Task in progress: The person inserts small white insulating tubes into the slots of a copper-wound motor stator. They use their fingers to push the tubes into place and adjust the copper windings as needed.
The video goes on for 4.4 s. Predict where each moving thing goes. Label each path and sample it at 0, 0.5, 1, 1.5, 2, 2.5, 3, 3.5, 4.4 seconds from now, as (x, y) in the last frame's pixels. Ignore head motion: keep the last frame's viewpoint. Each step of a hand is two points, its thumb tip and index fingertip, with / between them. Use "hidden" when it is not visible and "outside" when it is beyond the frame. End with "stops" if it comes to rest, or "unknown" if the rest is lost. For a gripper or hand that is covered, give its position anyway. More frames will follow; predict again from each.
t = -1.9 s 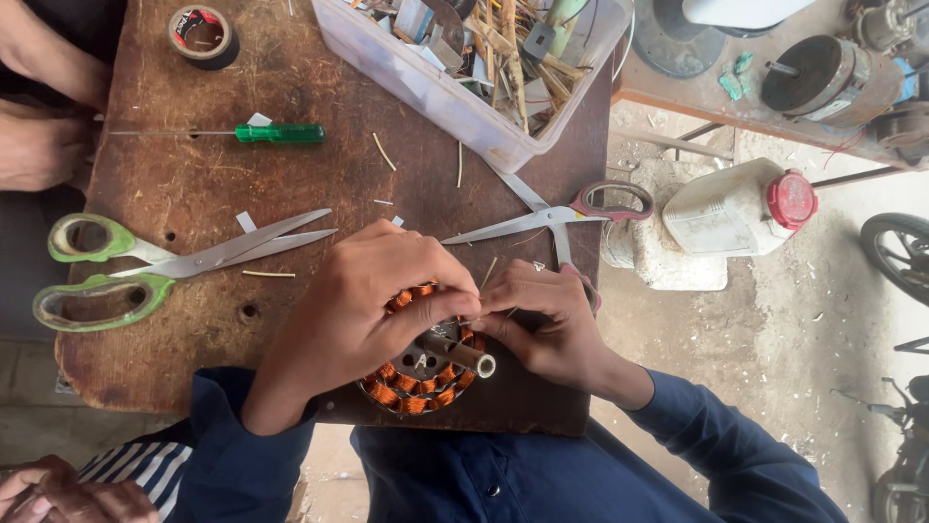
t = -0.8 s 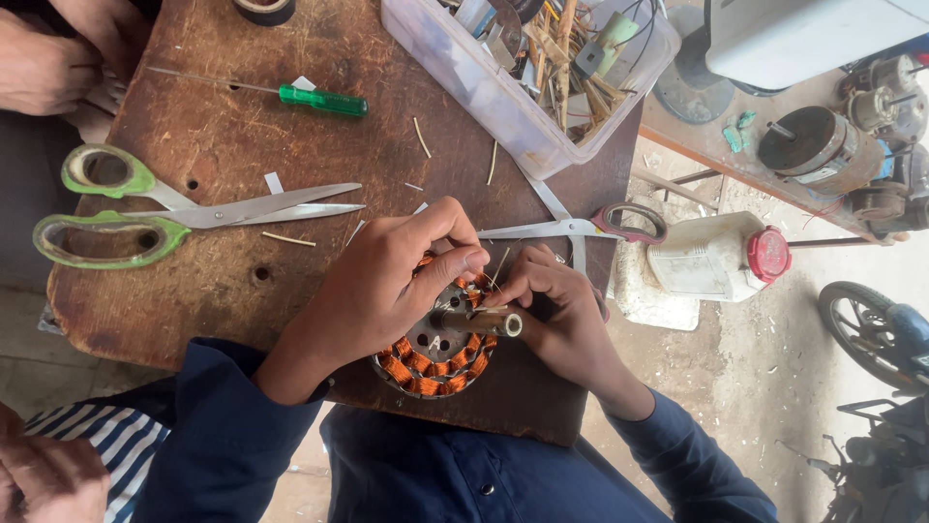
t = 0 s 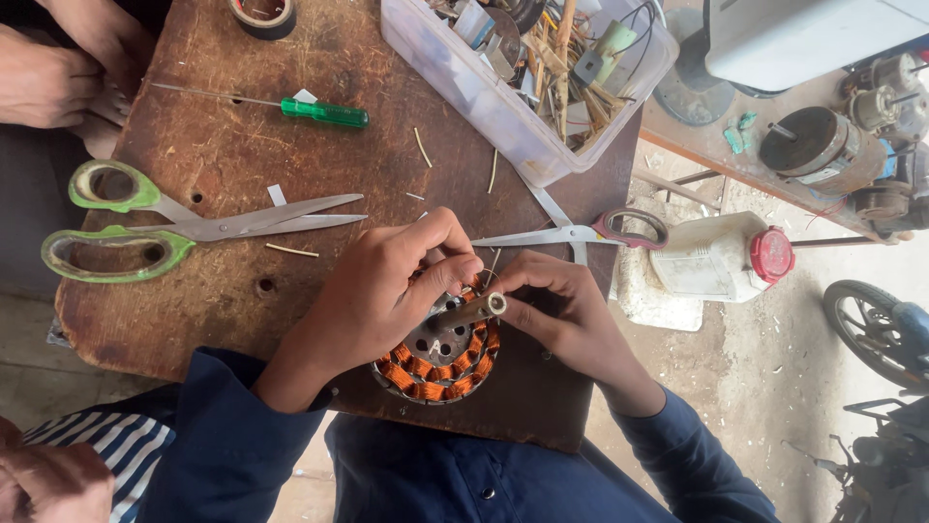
copper-wound motor stator: (436, 338) (491, 272) (488, 270) (485, 268) (492, 266) (495, 267) (481, 262) (471, 246) (436, 224)
left hand: (485, 250)/(472, 253) (528, 191)/(513, 199) (532, 179)/(511, 181) (531, 170)/(511, 175) (537, 169)/(515, 170) (536, 174)/(516, 178) (523, 174)/(504, 182) (499, 171)/(487, 176) (429, 215)/(428, 201)
right hand: (503, 300)/(496, 295) (533, 246)/(531, 239) (534, 250)/(536, 241) (532, 252)/(542, 243) (537, 254)/(550, 240) (537, 259)/(550, 213) (527, 255)/(539, 215) (560, 209)/(597, 177) (619, 237)/(644, 233)

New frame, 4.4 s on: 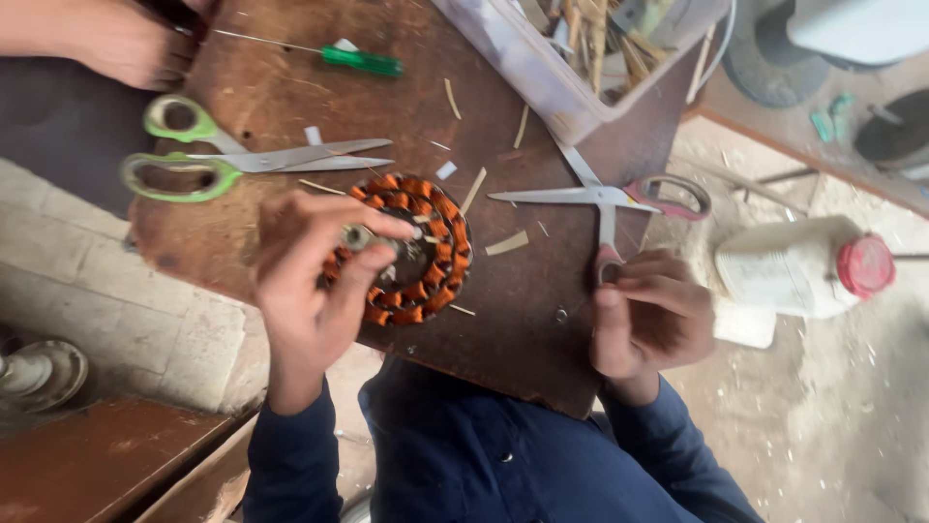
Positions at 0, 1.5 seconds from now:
right hand: (599, 276)/(625, 275) (508, 276)/(512, 258)

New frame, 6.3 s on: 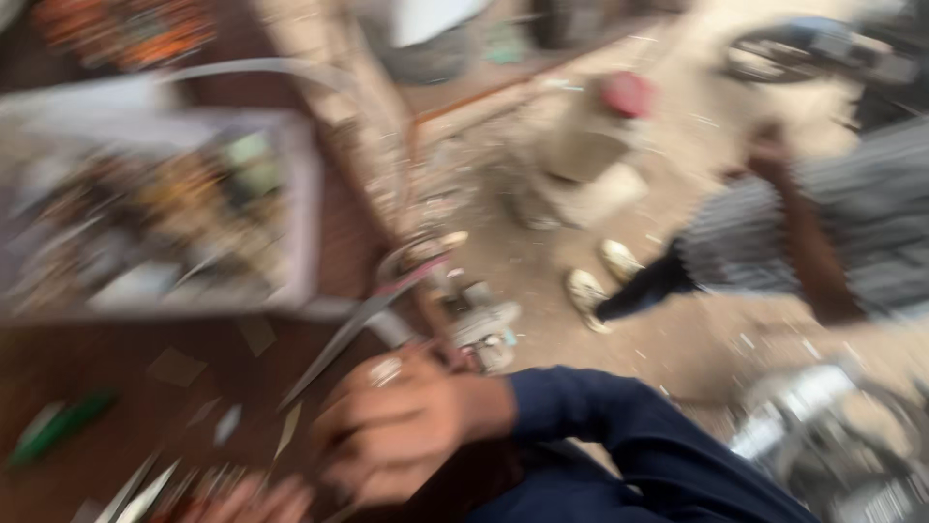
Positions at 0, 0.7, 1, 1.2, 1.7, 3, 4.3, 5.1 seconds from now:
thin cream insulating tube: hidden (232, 451) (226, 448) (224, 446) (207, 456) (226, 454) (229, 447) hidden
small white insulating paper piece: hidden (250, 416) (245, 423) (243, 409) (234, 438) (226, 454) (227, 448) (156, 481)
right hand: (341, 472)/(344, 459) (274, 408)/(259, 401) (264, 421)/(245, 420) (261, 410)/(245, 405) (264, 421)/(262, 427) (257, 453)/(237, 430) (255, 446)/(233, 423) (203, 457)/(176, 444)

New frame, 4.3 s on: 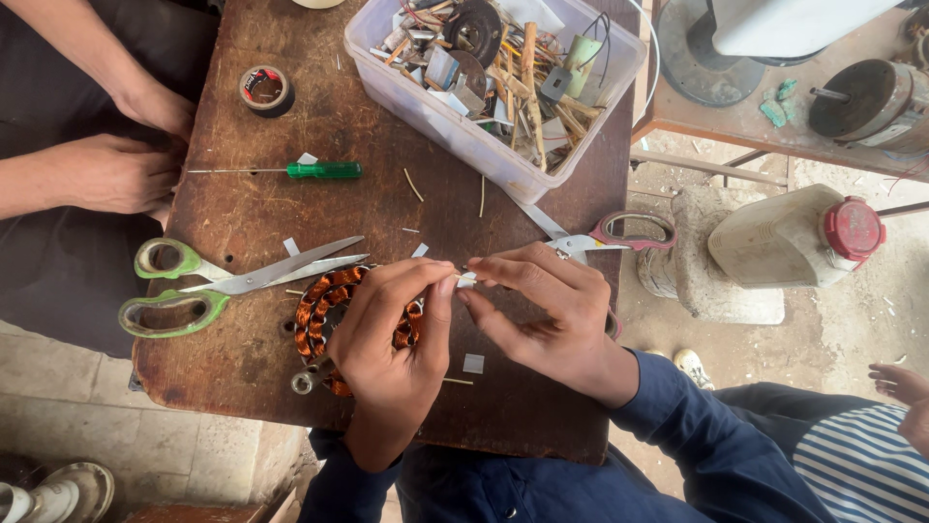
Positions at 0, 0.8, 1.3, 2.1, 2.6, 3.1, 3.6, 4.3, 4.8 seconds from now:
thin cream insulating tube: (467, 279) hidden hidden hidden (458, 278) (455, 270) (452, 271) (452, 273) (448, 278)
small white insulating paper piece: (466, 279) (430, 265) (437, 261) (448, 256) hidden hidden hidden hidden hidden
left hand: (447, 275)/(440, 264) (428, 299)/(424, 279) (448, 282)/(450, 261) (431, 253)/(428, 236) (446, 258)/(444, 237) (438, 268)/(438, 251) (440, 263)/(438, 248) (441, 274)/(433, 256) (443, 279)/(434, 261)
right hand: (468, 293)/(478, 265) (450, 273)/(446, 251) (467, 278)/(467, 257) (460, 271)/(470, 248) (454, 281)/(479, 258) (456, 285)/(485, 274) (462, 277)/(504, 292) (461, 279)/(509, 306) (460, 282)/(513, 309)

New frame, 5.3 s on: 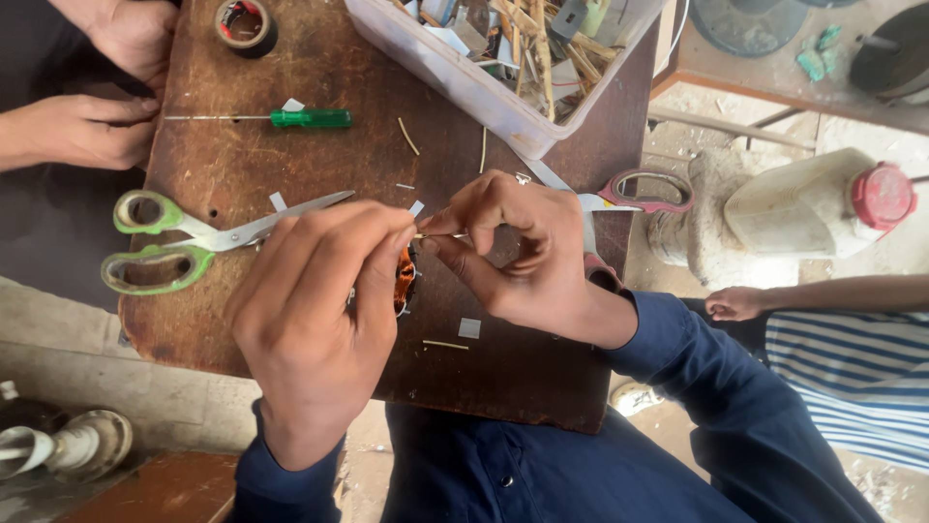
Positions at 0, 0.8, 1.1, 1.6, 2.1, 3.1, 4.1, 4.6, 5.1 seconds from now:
thin cream insulating tube: (420, 235) (413, 232) (395, 221) (364, 211) hidden hidden hidden hidden hidden
left hand: (400, 229)/(391, 214) (397, 236)/(379, 224) (372, 212)/(354, 219) (305, 178)/(292, 186) (292, 205)/(322, 203) (339, 192)/(383, 193) (391, 191)/(405, 194) (398, 200)/(407, 193) (412, 223)/(421, 208)
right hand: (437, 241)/(493, 246) (431, 230)/(476, 233) (412, 226)/(412, 203) (380, 218)/(369, 209) (401, 219)/(401, 204) (471, 207)/(481, 204) (492, 227)/(487, 218) (506, 233)/(492, 213) (492, 245)/(481, 218)

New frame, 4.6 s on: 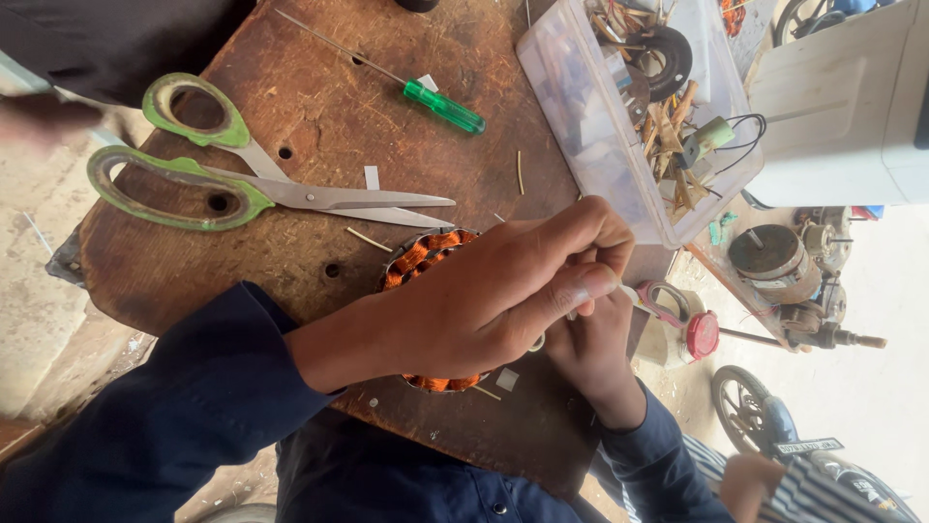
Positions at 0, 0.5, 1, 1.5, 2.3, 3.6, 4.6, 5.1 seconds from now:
left hand: (609, 281)/(601, 271) (608, 305)/(607, 289) (605, 307)/(613, 282) (603, 290)/(603, 283) (606, 283)/(604, 277) (609, 281)/(611, 267) (603, 286)/(603, 273) (610, 292)/(603, 275)
right hand: (544, 298)/(547, 277) (538, 307)/(548, 282) (533, 300)/(541, 272) (537, 293)/(541, 277) (544, 288)/(550, 285) (553, 290)/(557, 256) (534, 293)/(552, 248) (535, 290)/(543, 261)

